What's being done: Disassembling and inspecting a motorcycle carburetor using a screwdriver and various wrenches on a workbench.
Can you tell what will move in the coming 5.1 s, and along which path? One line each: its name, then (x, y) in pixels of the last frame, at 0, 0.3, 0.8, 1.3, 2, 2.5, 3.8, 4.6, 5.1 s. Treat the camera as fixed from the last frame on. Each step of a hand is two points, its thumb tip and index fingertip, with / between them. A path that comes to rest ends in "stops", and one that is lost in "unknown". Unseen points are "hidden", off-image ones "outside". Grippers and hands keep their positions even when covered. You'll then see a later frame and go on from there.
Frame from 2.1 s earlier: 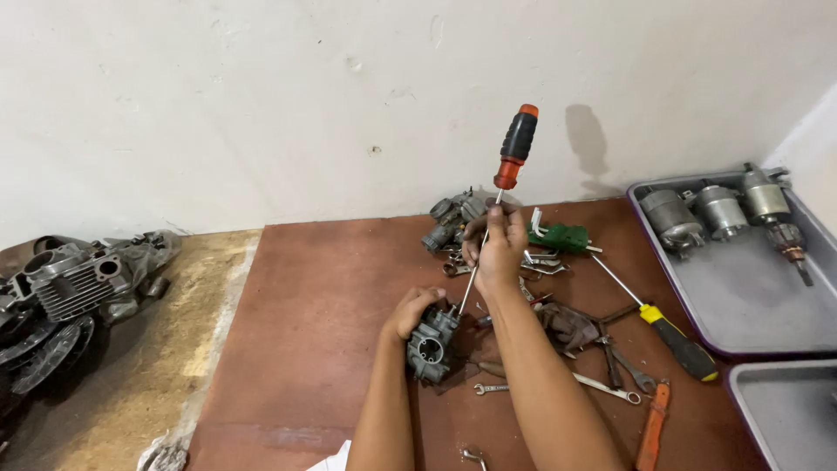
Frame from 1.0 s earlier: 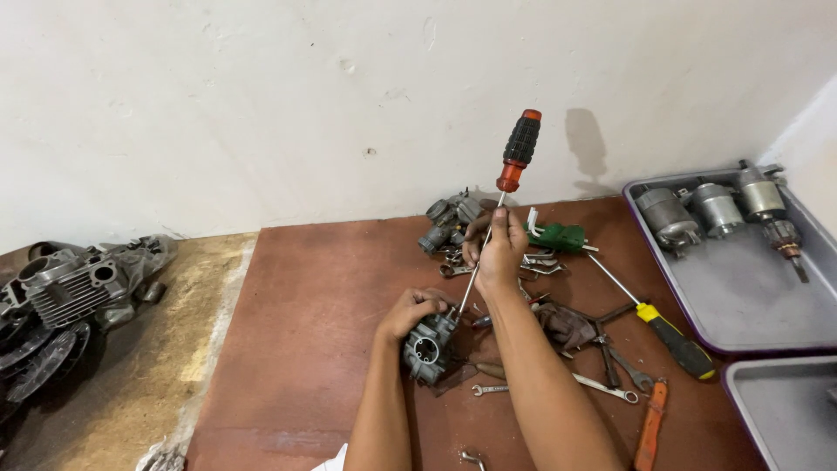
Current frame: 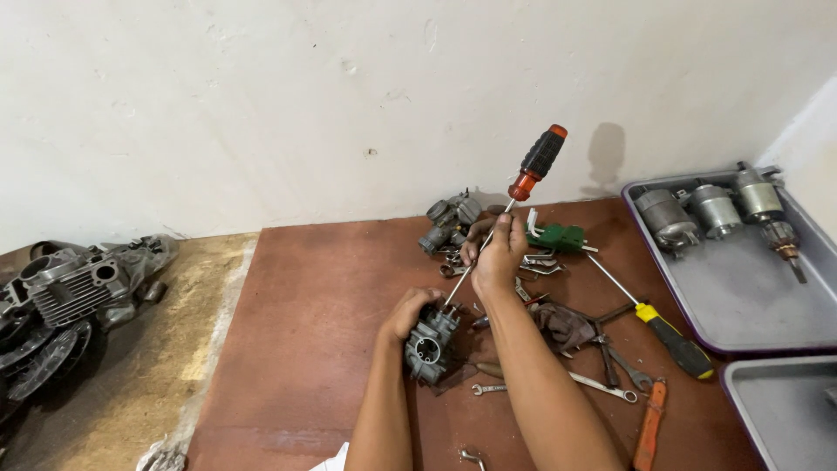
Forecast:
orange and black screwdriver: (518, 192) (515, 190) (512, 194) (493, 190) (507, 189) (502, 194) (488, 192) (504, 184) (489, 291)
grey metal carburetor body: (429, 347) (428, 346) (428, 347) (433, 356) (433, 358) (436, 361) (439, 369) stops
left hand: (448, 294)/(448, 301) (447, 292)/(445, 296) (443, 293)/(447, 302) (445, 291)/(449, 301) (448, 300)/(445, 317) (457, 349)/(454, 329) (458, 358)/(455, 339) stops
right hand: (508, 214)/(499, 210) (506, 214)/(497, 210) (504, 212)/(498, 210) (491, 208)/(479, 210) (510, 191)/(498, 192) (506, 196)/(500, 194) (495, 193)/(479, 188) (500, 182)/(488, 174) (485, 306)/(495, 292)

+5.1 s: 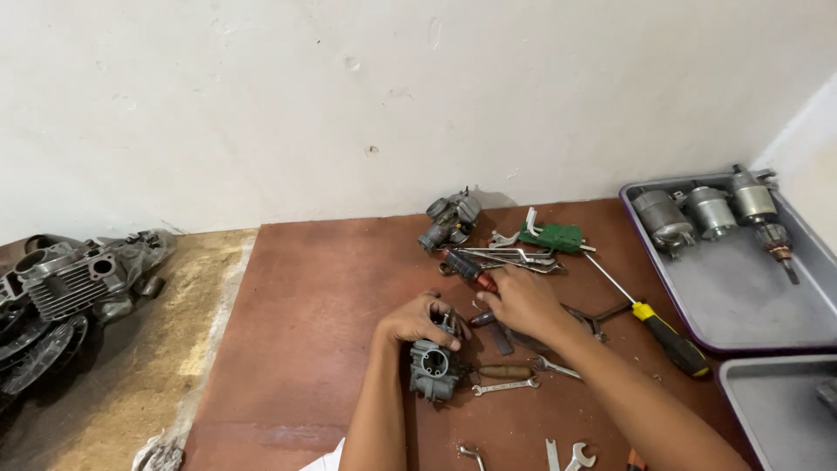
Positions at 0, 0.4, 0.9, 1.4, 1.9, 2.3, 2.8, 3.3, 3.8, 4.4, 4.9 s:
orange and black screwdriver: (489, 284) (489, 300) (479, 301) stops
left hand: (454, 349)/(450, 334) (458, 351)/(452, 336) (462, 348)/(458, 328) (433, 278)/(458, 294) (446, 289)/(463, 293) (437, 285)/(461, 297) (434, 286)/(457, 297) stops
right hand: (485, 299)/(495, 285) (480, 305)/(486, 287) (462, 325)/(462, 324) (472, 327)/(470, 328) (482, 332)/(480, 330) (485, 336)/(481, 330) (484, 338)/(475, 327) (483, 340)/(476, 329) (480, 343)/(476, 329) (489, 336)/(486, 326) (485, 425)/(482, 417)

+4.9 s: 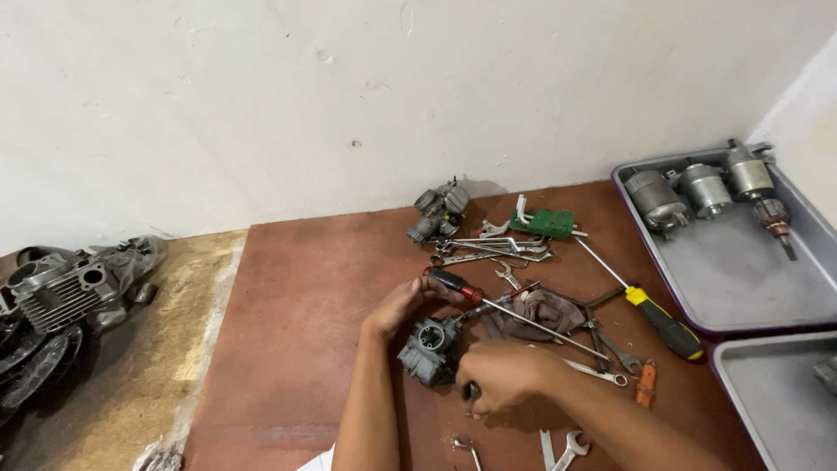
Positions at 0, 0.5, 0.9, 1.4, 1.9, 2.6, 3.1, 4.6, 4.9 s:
orange and black screwdriver: (475, 297) (473, 298) (470, 297) (476, 275) (479, 224) (438, 255) (437, 257) (519, 170) (512, 169)
grey metal carburetor body: (429, 348) (428, 348) (428, 349) (428, 350) (428, 351) (428, 339) (434, 324) (437, 330) (438, 330)
small brass carburetor jet: (469, 409) (496, 423) stops
left hand: (418, 281)/(448, 295) (430, 280)/(449, 290) (452, 301)/(452, 297) (448, 357)/(446, 311) (453, 357)/(448, 319) (441, 333)/(436, 299) (453, 323)/(440, 283) (462, 321)/(451, 305) (462, 323)/(451, 308)
right hand: (480, 417)/(477, 410) (495, 317)/(503, 303) (494, 310)/(502, 307) (495, 286)/(490, 278) (478, 234)/(479, 219) (445, 286)/(446, 247) (443, 275)/(442, 241) (513, 175)/(496, 162) (508, 176)/(493, 160)

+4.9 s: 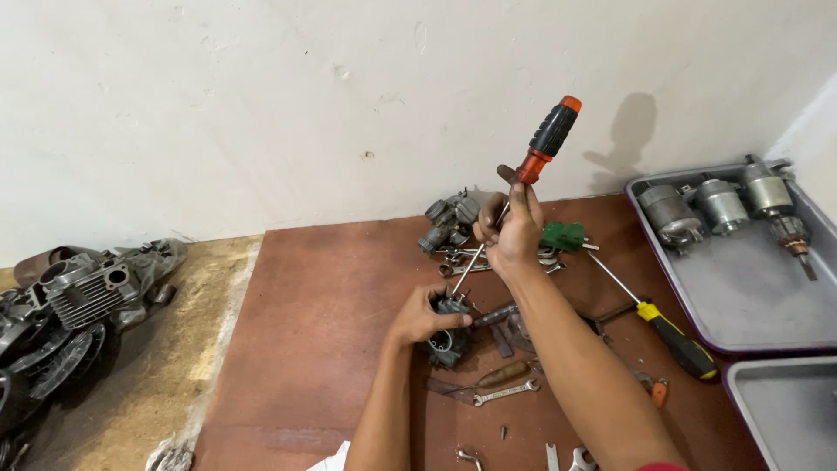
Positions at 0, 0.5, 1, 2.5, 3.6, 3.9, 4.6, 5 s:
orange and black screwdriver: (526, 175) (528, 177) (521, 172) (511, 166) (505, 166) stops
right hand: (521, 183)/(507, 166) (557, 171)/(489, 200) (543, 176)/(489, 203) (529, 149)/(502, 152) (524, 156)/(494, 159) (501, 174)/(506, 184) (503, 178)/(500, 185) (509, 179)/(493, 182)

